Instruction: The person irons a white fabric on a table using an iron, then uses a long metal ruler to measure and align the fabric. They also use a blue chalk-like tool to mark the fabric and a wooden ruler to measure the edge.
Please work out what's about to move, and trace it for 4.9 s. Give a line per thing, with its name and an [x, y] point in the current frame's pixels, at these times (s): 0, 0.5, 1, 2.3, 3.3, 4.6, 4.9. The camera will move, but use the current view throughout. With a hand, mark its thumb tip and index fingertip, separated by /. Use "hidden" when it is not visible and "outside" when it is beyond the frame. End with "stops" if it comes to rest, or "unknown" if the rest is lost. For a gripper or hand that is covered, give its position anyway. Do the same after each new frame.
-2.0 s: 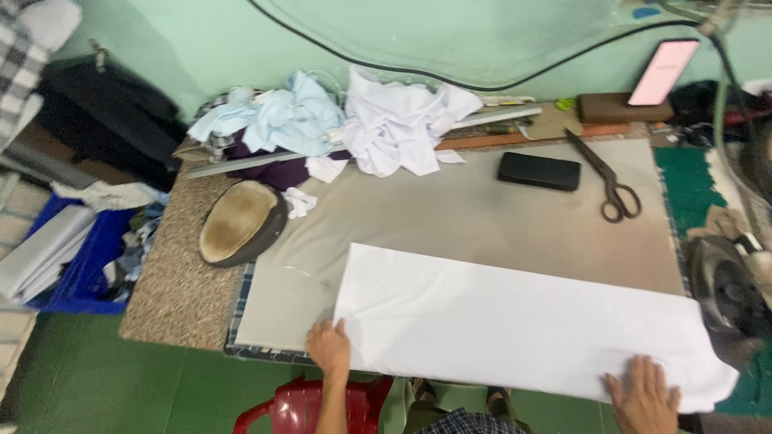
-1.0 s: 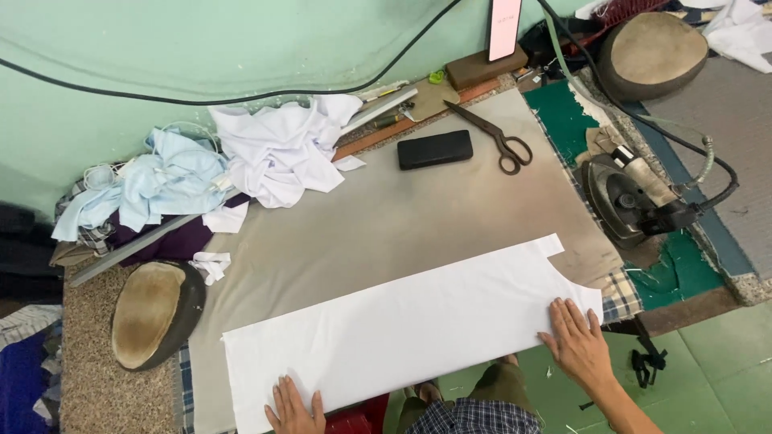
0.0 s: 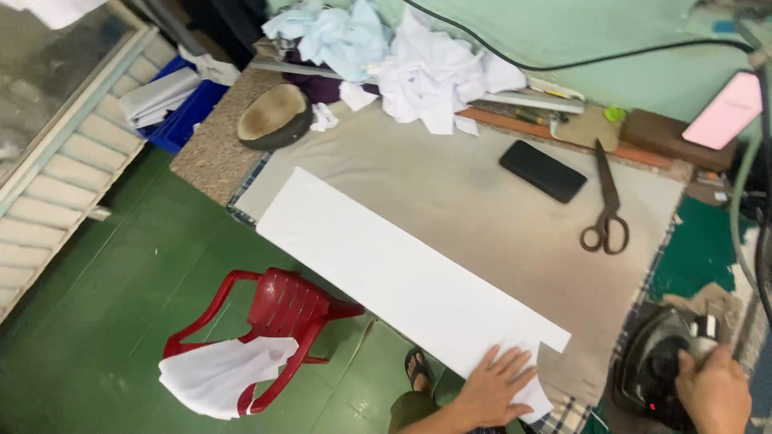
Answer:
steam iron: [666, 362] [562, 320] [475, 284] [307, 184] [489, 315] [677, 391] [679, 387]
left hand: [532, 409]/[535, 366] [461, 356]/[457, 317] [363, 236]/[365, 212] [246, 165]/[239, 148] [326, 201]/[326, 177] [374, 292]/[370, 261] [372, 292]/[370, 262]

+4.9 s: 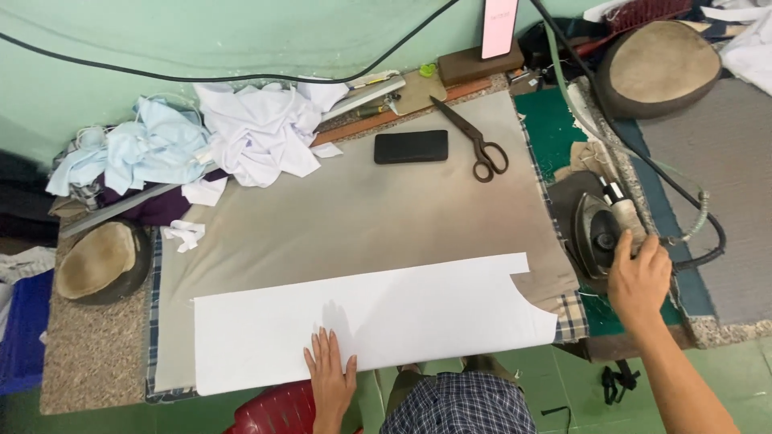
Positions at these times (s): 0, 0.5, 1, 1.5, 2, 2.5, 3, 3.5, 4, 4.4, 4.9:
left hand: [354, 357]/[330, 333] [357, 356]/[336, 331] [379, 322]/[369, 307] [389, 313]/[383, 294] [332, 328]/[323, 318] [317, 320]/[305, 303] [249, 321]/[237, 301] [187, 314]/[179, 296] [154, 329]/[132, 323] [217, 304]/[202, 283] [246, 247]/[227, 231]
right hand: [628, 251]/[631, 232] [517, 302]/[521, 266] [426, 315]/[430, 304] [411, 309]/[414, 300] [378, 323]/[381, 312] [340, 319]/[344, 307] [340, 321]/[345, 308] [349, 324]/[356, 305] [354, 332]/[364, 312] [361, 339]/[373, 320] [350, 281]/[352, 263]

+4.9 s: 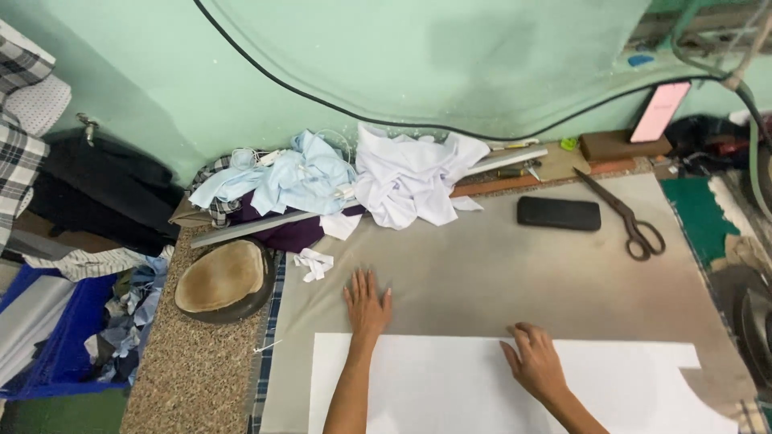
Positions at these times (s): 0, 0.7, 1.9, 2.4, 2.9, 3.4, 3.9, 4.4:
long metal ruler: [368, 199] [388, 196] [333, 344] [488, 398] outside [552, 381] [528, 321] [530, 320]
right hand: [505, 346]/[509, 327] [361, 217]/[350, 212] [261, 417]/[245, 417] unknown

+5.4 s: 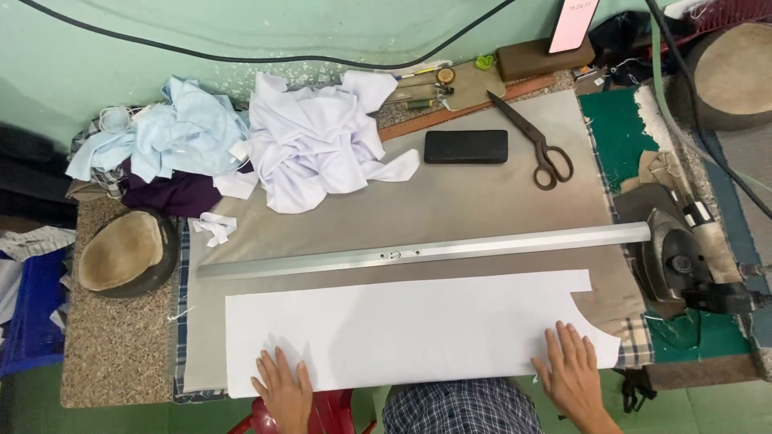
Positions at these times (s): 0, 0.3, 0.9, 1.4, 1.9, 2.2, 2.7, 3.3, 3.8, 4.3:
long metal ruler: [422, 253] [422, 253] [422, 253] [420, 257] [411, 279] [404, 280] [401, 280] [413, 280] [410, 283] [415, 280]
left hand: [301, 365]/[275, 348] [312, 377]/[288, 358] [300, 352]/[270, 333] [343, 282]/[326, 263] [334, 309]/[314, 287] [336, 312]/[315, 289] [336, 312]/[314, 288] [346, 309]/[322, 287] [344, 313]/[321, 292] [308, 331]/[292, 318]
right hand: [534, 364]/[549, 332] [551, 380]/[568, 339] [543, 348]/[558, 313] [508, 265]/[520, 241] [515, 294]/[530, 267] [550, 288]/[569, 258] [550, 296]/[578, 260] [516, 305]/[533, 271] stops

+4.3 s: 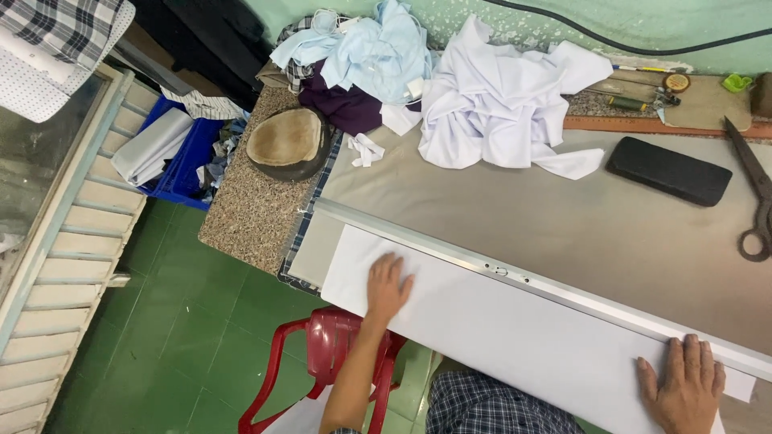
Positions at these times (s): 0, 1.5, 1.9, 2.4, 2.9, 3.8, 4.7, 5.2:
long metal ruler: [528, 280] [528, 277] [531, 279] [528, 278] [522, 278] [514, 273] [527, 278] [527, 278]
left hand: [412, 274]/[401, 257] [455, 269]/[445, 241] [455, 269]/[441, 241] [455, 271]/[441, 243] [453, 271]/[442, 245] [451, 270]/[441, 244] [553, 339]/[545, 320] [450, 318]/[441, 306]
right hand: [641, 358]/[677, 340] [653, 356]/[689, 337] [656, 358]/[699, 342] [657, 358]/[699, 342] [657, 362]/[704, 345] [757, 400]/outside [567, 339]/[572, 334] [477, 333]/[481, 322]

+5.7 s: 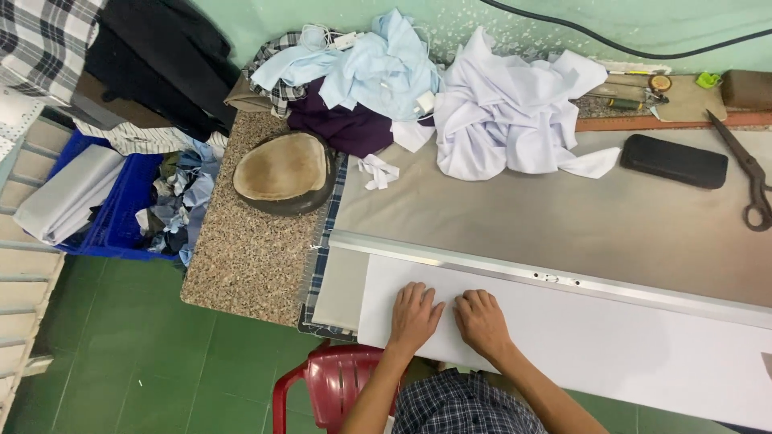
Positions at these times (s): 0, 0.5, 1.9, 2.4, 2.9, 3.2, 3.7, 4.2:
long metal ruler: [577, 283] [577, 283] [567, 279] [554, 276] [570, 275] [580, 279] [545, 304] [550, 292]
left hand: [443, 302]/[433, 292] [423, 294]/[413, 280] [569, 277]/[550, 271] [549, 269]/[539, 276] [550, 267]/[557, 286] [544, 278]/[543, 276] [526, 302]/[523, 302] [532, 290]/[527, 288]
right hand: [455, 307]/[459, 301] [461, 313]/[463, 303] [762, 342]/outside [737, 371]/[752, 358] outside outside outside outside

